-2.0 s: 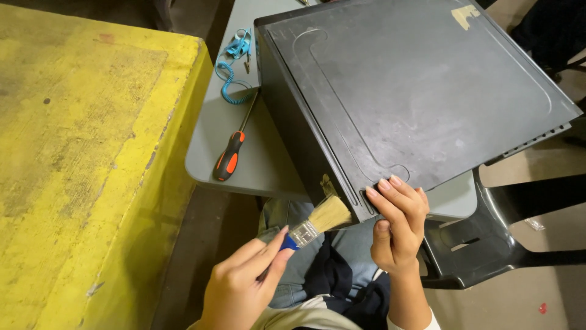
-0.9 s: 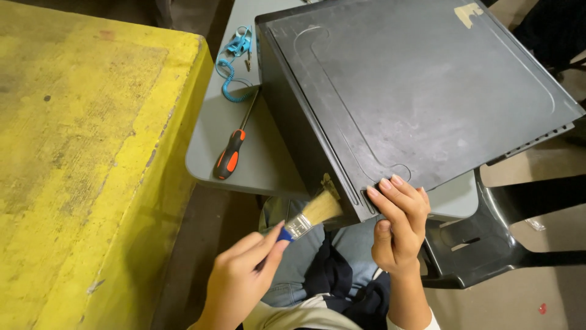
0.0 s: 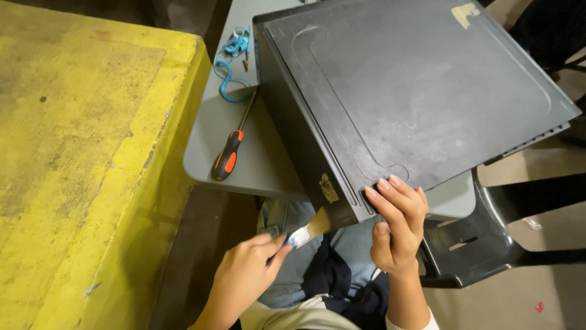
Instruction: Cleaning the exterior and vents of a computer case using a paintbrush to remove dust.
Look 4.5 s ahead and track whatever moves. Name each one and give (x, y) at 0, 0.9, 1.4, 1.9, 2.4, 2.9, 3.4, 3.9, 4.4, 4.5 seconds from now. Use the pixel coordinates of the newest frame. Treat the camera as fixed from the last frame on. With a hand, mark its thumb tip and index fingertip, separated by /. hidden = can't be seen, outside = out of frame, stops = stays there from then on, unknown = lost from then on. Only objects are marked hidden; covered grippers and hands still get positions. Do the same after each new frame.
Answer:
left hand: (287, 249)/(287, 234) (280, 246)/(282, 229) (290, 255)/(290, 243) (284, 251)/(281, 240) (294, 249)/(292, 234) (290, 246)/(291, 229) (291, 251)/(291, 229) (283, 246)/(283, 228) (286, 251)/(281, 250) (287, 247)/(281, 244)

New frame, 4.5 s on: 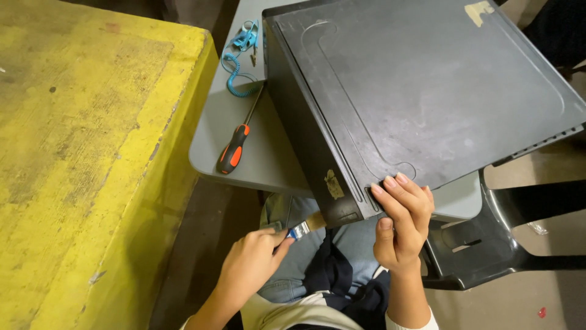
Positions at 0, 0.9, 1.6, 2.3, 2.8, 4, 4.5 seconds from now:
paintbrush with blue and yellow handle: (287, 237) (275, 209) (269, 181) (267, 188) (255, 146) (246, 118) (237, 84)
left hand: (290, 243)/(284, 239) (280, 216)/(273, 211) (273, 186)/(258, 196) (271, 187)/(253, 201) (256, 151)/(261, 137) (250, 120)/(235, 135) (239, 86)/(240, 88)
right hand: (389, 220)/(377, 189) (389, 220)/(378, 191) (390, 218)/(381, 192) (390, 217)/(383, 192) (390, 219)/(383, 193) (399, 223)/(387, 199) (399, 225)/(387, 200)

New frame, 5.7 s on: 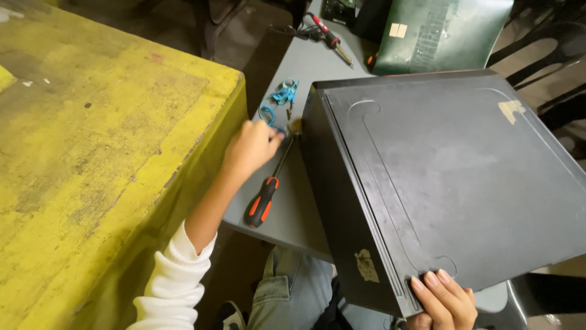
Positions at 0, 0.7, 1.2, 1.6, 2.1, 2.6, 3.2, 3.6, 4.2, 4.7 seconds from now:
paintbrush with blue and yellow handle: (277, 134) (286, 140) (398, 211) (464, 198) (389, 82) (392, 68) (413, 54) (392, 58) (374, 52) (530, 58)
left hand: (282, 138)/(272, 149) (288, 149)/(285, 139) (392, 231)/(406, 194) (396, 250)/(411, 233) (393, 326)/(407, 277) (386, 310)/(402, 275) (396, 305)/(402, 276) (401, 309)/(403, 276) (399, 310)/(402, 276) (392, 275)/(402, 277)
right hand: (432, 313)/(415, 284) (432, 319)/(412, 288) (431, 285)/(451, 259) (453, 173)/(446, 160) (353, 112)/(356, 103) (364, 97)/(368, 97) (383, 80)/(397, 79) (365, 80)/(373, 80) (346, 86)/(356, 85) (489, 75)/(499, 77)

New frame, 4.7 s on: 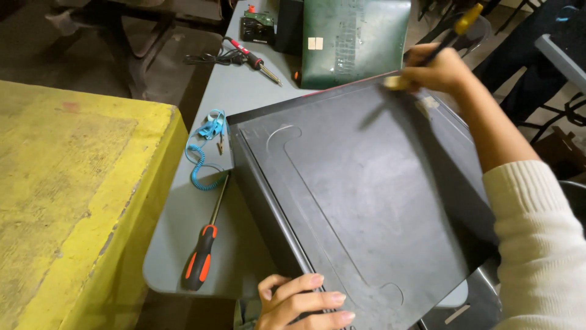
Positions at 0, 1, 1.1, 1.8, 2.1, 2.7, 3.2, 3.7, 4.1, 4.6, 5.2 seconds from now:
paintbrush with blue and yellow handle: (430, 55) (395, 79) (432, 73) (324, 133) (393, 99) (391, 99) (383, 109) (445, 88) (341, 134) (502, 93) (355, 160)
left hand: (337, 322)/(351, 319) outside/(351, 321) outside/(351, 321) outside/(352, 319) outside/(350, 321) (304, 311)/(303, 281) (263, 251)/(261, 258) (266, 257)/(263, 265) stops
right hand: (401, 76)/(410, 77) (361, 98)/(369, 100) (400, 92)/(408, 92) (279, 169)/(296, 170) (355, 121)/(363, 123) (368, 120)/(387, 117) (349, 134)/(359, 138) (429, 112)/(436, 111) (309, 171)/(310, 168) (459, 117)/(465, 119) (309, 204)/(321, 202)

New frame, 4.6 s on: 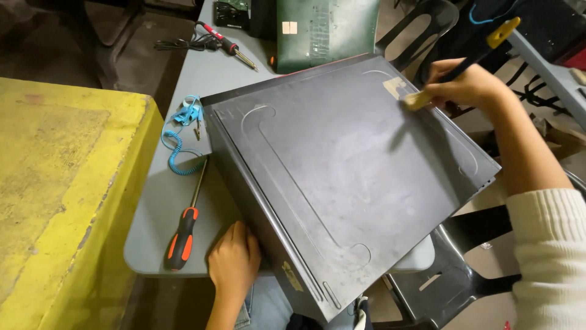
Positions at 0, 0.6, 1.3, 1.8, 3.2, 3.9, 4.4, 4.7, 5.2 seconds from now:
paintbrush with blue and yellow handle: (458, 69) (321, 129) (449, 115) (461, 175) (523, 259) (497, 262) (487, 260) (488, 263) (491, 266)
dark gray computer case: (339, 180) (339, 180) (339, 180) (339, 180) (367, 188) stops
dark gray case side panel: (348, 171) (348, 171) (348, 171) (348, 171) (372, 176) stops
left hand: (246, 235)/(243, 242) (247, 234)/(243, 241) (246, 233)/(244, 242) (246, 235)/(245, 234) (256, 284)/(245, 225) (278, 265)/(276, 256) (261, 251)/(277, 256) (272, 255)/(280, 254) (253, 265)/(277, 257)
right hand: (422, 93)/(427, 94) (281, 172)/(292, 169) (419, 131)/(425, 130) (400, 189)/(404, 186) (508, 243)/(510, 228) (469, 245)/(491, 225) (465, 240)/(490, 227) (471, 248)/(491, 229) (469, 249)/(492, 229)

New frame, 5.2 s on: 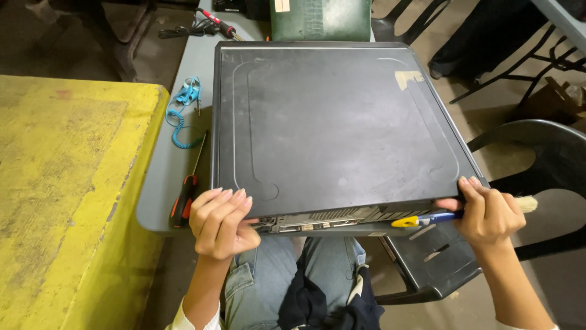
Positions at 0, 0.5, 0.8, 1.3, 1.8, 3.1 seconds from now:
paintbrush with blue and yellow handle: (461, 215) (463, 215) (462, 217) (455, 218) (451, 218) (496, 213)
left hand: (227, 208)/(249, 202) (231, 213)/(246, 208) (244, 218)/(245, 210) (248, 222)/(238, 200) (241, 225)/(237, 203) (249, 223)/(219, 192)
right hand: (439, 200)/(465, 181) (440, 205)/(468, 184) (442, 206)/(467, 186) (438, 203)/(452, 175) (442, 208)/(455, 181) (484, 188)/(492, 162)

